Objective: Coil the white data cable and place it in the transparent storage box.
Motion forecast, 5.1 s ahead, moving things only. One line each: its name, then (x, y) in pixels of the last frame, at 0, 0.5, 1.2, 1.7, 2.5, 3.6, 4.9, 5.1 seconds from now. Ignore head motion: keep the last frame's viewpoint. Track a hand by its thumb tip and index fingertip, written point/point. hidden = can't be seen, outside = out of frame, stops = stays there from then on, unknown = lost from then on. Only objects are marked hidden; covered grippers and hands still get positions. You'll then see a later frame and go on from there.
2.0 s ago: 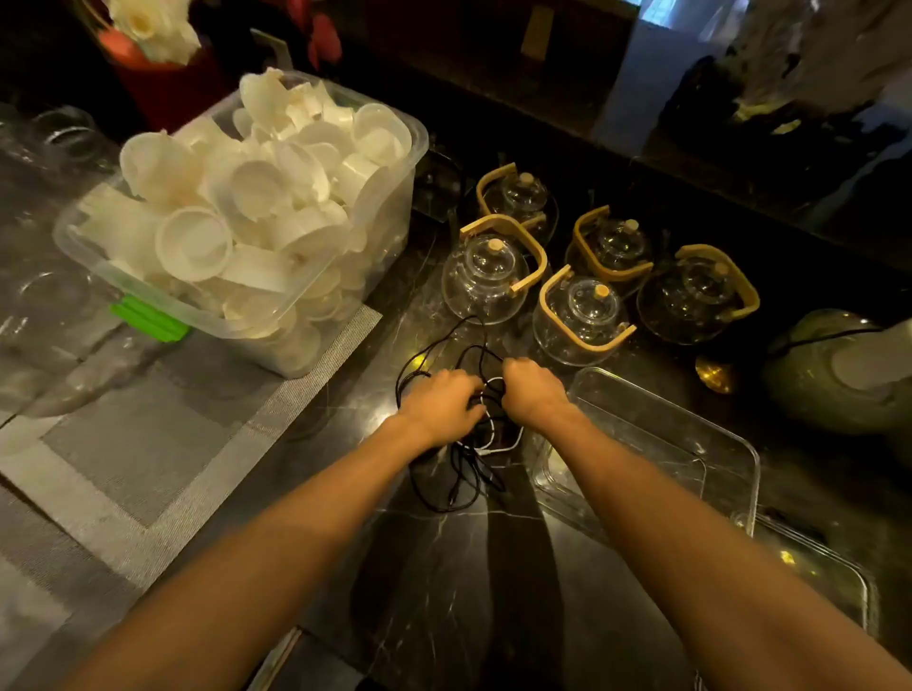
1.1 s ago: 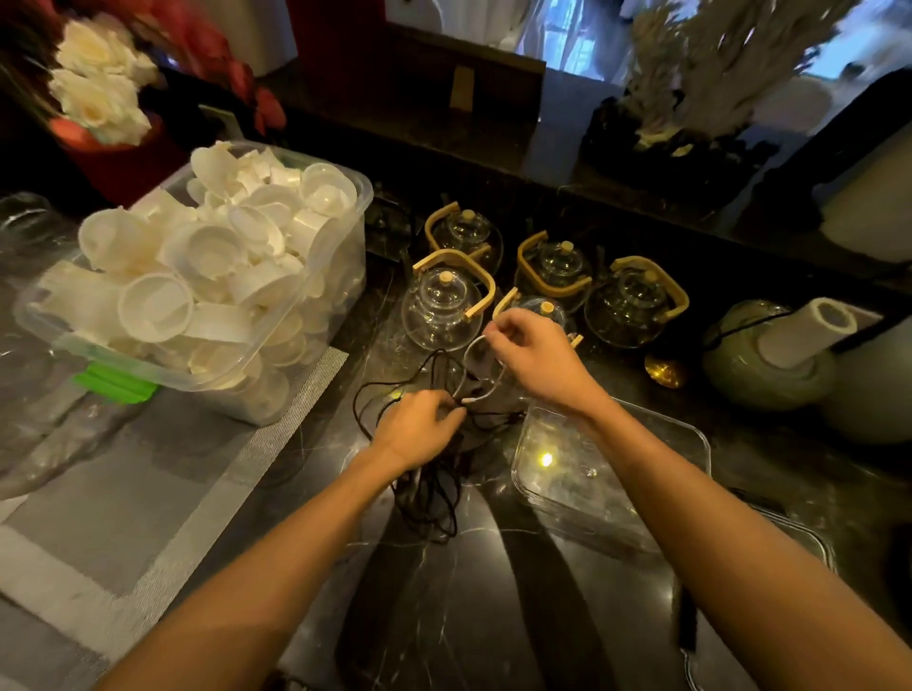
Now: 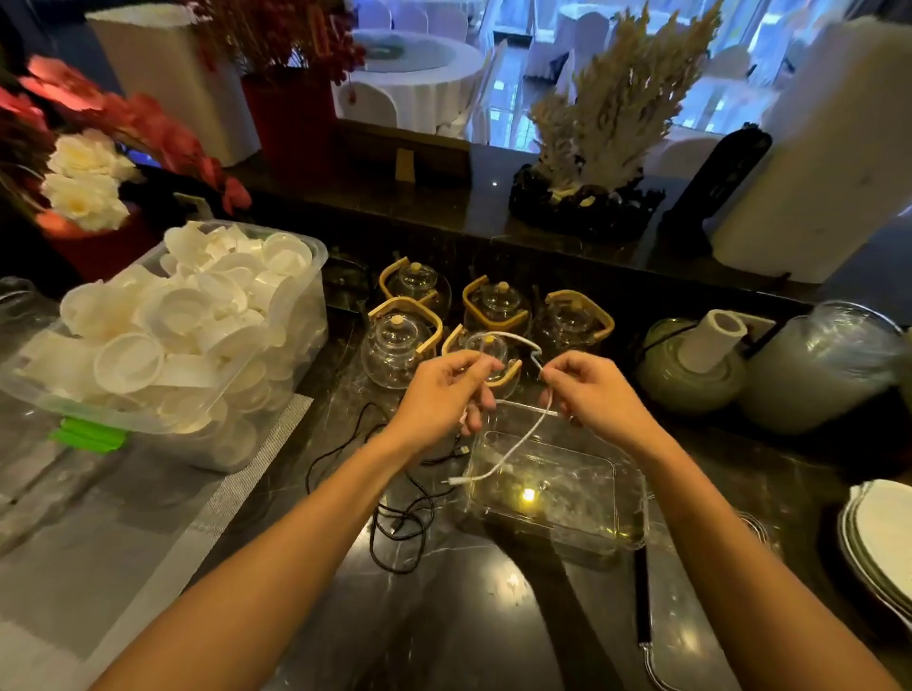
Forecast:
white data cable: (524, 399) (554, 427) (547, 397) (556, 370) (532, 377) (520, 418) (534, 424) (561, 418)
left hand: (486, 362)/(501, 369) (553, 384)/(562, 378) (538, 428)/(583, 368) (558, 370)/(608, 349) (517, 333)/(535, 364) (532, 397)/(556, 426) (544, 379)/(567, 397) (550, 377)/(550, 397)
right hand: (545, 370)/(539, 381) (577, 393)/(560, 388) (580, 402)/(559, 413) (570, 375)/(549, 380) (553, 393)/(542, 422) (553, 365)/(557, 400) (533, 457)/(527, 474) (558, 462)/(550, 462)

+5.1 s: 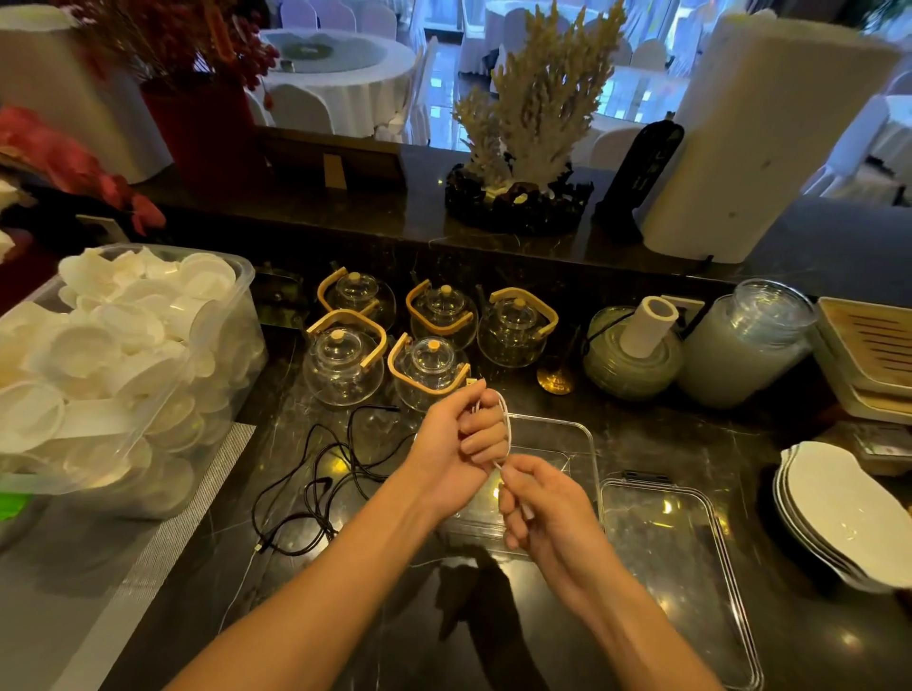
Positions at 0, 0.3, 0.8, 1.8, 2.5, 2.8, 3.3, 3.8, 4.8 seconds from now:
white data cable: (503, 425) (512, 437) (503, 435) (501, 432) (498, 470) (507, 455) (502, 443) stops
left hand: (489, 384)/(490, 405) (498, 399)/(483, 423) (478, 395)/(495, 410) (493, 410)/(503, 419) (497, 442)/(513, 452) (504, 444)/(515, 463) (493, 416)/(499, 442) (494, 414)/(508, 448) (497, 426)/(487, 445)
right hand: (504, 470)/(496, 471) (531, 467)/(507, 446) (534, 449)/(520, 437) (497, 458)/(489, 462) (514, 430)/(508, 425) (555, 421)/(544, 411) (513, 451)/(491, 456) (505, 448)/(500, 432) (503, 450)/(497, 458)

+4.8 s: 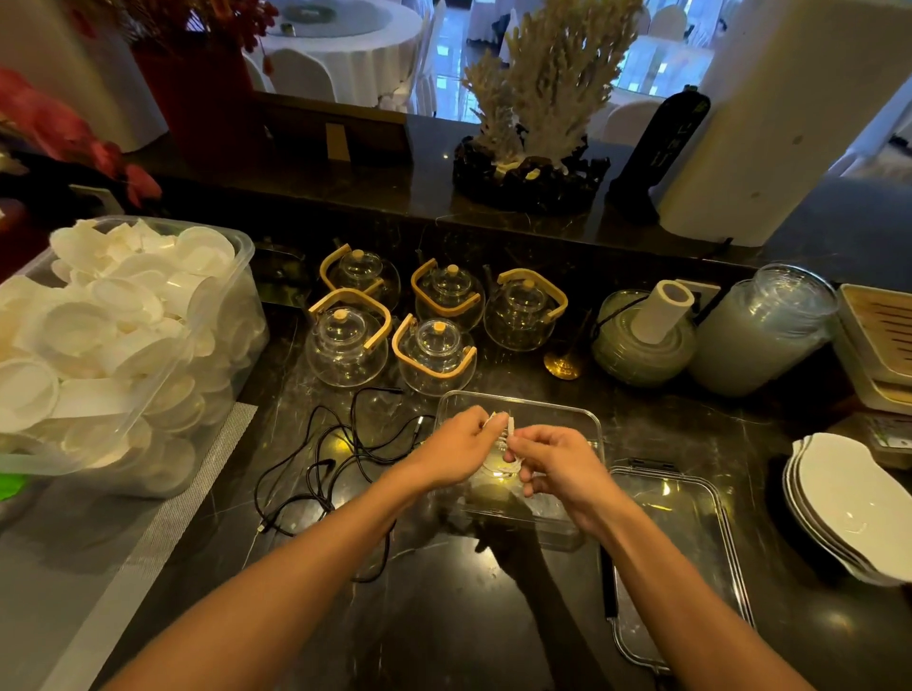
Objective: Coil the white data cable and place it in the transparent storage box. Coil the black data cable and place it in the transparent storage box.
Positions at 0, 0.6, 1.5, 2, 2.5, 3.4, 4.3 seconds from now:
white data cable: (506, 436) (496, 435) (469, 443) stops
black data cable: (322, 464) (322, 464) (320, 471) (325, 471) (346, 429) (313, 258) (414, 371)
black data cable: hidden hidden (364, 538) (364, 538) (343, 523) (285, 571) (285, 571)
left hand: (504, 413)/(493, 431) (481, 435)/(487, 429) (406, 449)/(407, 436) (391, 446)/(390, 446) (357, 349)/(356, 349) outside (415, 304)/(434, 298)
right hand: (510, 438)/(504, 445) (500, 442)/(501, 448) (457, 407)/(459, 409) (391, 424)/(392, 421) (364, 416)/(355, 398) (309, 264)/(295, 289) (417, 395)/(404, 383)

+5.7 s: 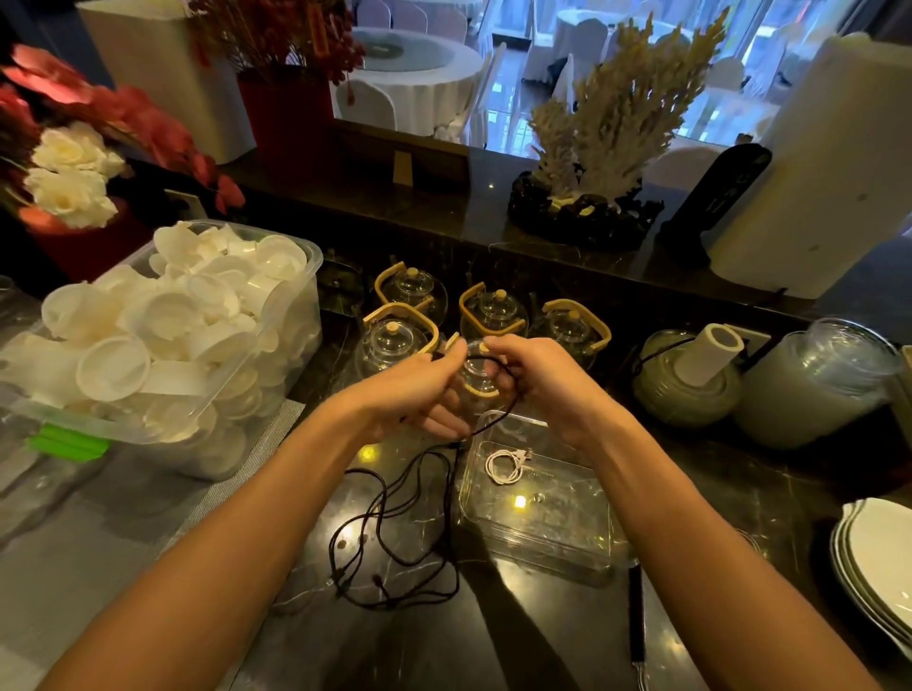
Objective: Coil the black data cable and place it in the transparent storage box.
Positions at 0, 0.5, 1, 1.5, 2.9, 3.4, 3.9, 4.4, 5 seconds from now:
black data cable: (492, 399) (451, 392) (484, 444) (496, 394) (486, 407) (524, 445) (518, 450) (514, 440) (551, 456)
left hand: (474, 341)/(480, 396) (454, 278)/(480, 276) (522, 367)/(544, 427) (495, 333)/(525, 376) (503, 345)/(526, 361) (539, 391)/(509, 420) (541, 398)/(523, 429) (514, 383)/(496, 412) (552, 401)/(534, 429)
right hand: (477, 343)/(472, 375) (448, 401)/(463, 459) (507, 385)/(511, 412) (496, 375)/(471, 390) (493, 449)/(476, 497) (521, 456)/(510, 458) (529, 464)/(518, 466) (546, 503)/(547, 495) (550, 471)/(543, 466)

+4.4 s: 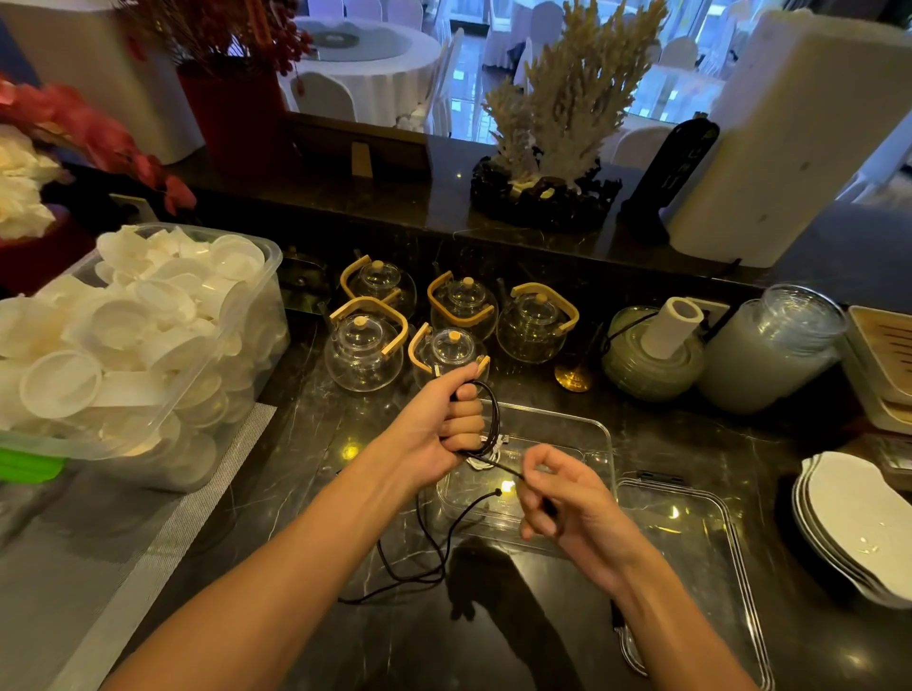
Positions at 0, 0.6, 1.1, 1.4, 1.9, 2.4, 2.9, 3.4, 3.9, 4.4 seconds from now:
black data cable: (482, 423) (520, 437) (503, 436) (510, 441) (517, 449) (504, 450) (519, 452) (546, 457) (539, 465) (550, 464)
left hand: (480, 367)/(463, 397) (518, 382)/(501, 411) (511, 393)/(501, 419) (508, 405)/(498, 432) (529, 400)/(512, 434) (515, 400)/(500, 427) (526, 413)/(526, 443) (555, 417)/(550, 454) (531, 452)/(537, 460) (528, 459)/(530, 445)
right hand: (515, 481)/(517, 474) (519, 451)/(513, 447) (505, 445)/(500, 430) (513, 429)/(511, 416) (538, 435)/(531, 430) (525, 447)/(502, 448) (519, 448)/(528, 436) (567, 439)/(566, 432) (553, 456)/(557, 456) (557, 468)/(561, 463)

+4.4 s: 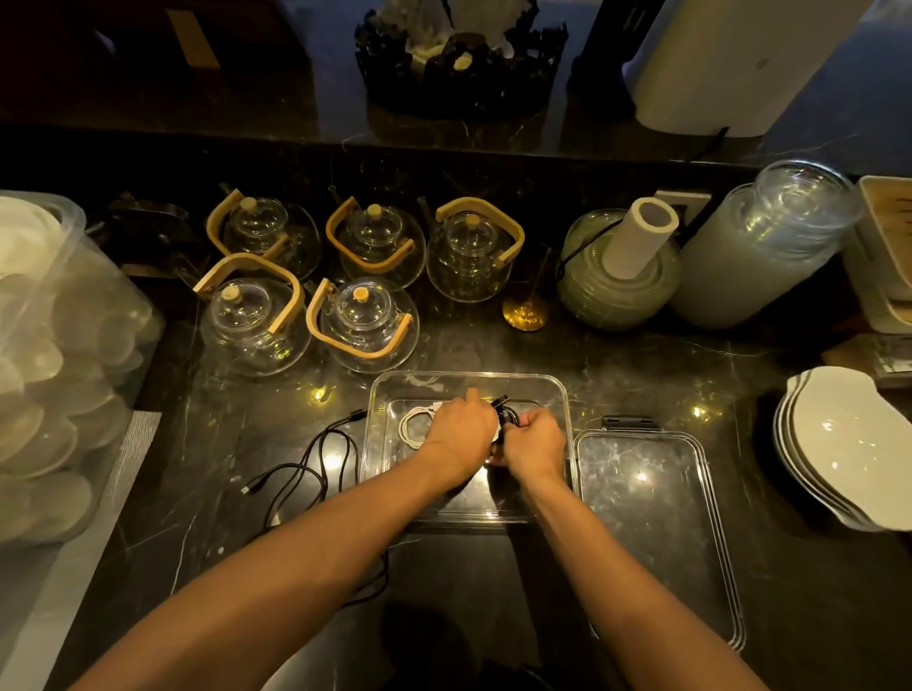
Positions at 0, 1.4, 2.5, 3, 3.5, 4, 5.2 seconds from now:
black data cable: (502, 427) (485, 436) (483, 436) (461, 401) (428, 406) (432, 413) (453, 432)
left hand: (475, 427)/(477, 409) (468, 433)/(475, 411) (473, 422)/(473, 424) (444, 385)/(458, 391) (406, 388)/(410, 396) (408, 388)/(408, 403) (446, 385)/(442, 415)
right hand: (511, 430)/(514, 425) (501, 445)/(509, 434) (499, 428)/(499, 430) (482, 409)/(472, 428) (465, 430)/(467, 473) (510, 396)/(510, 432) (447, 430)/(434, 462)

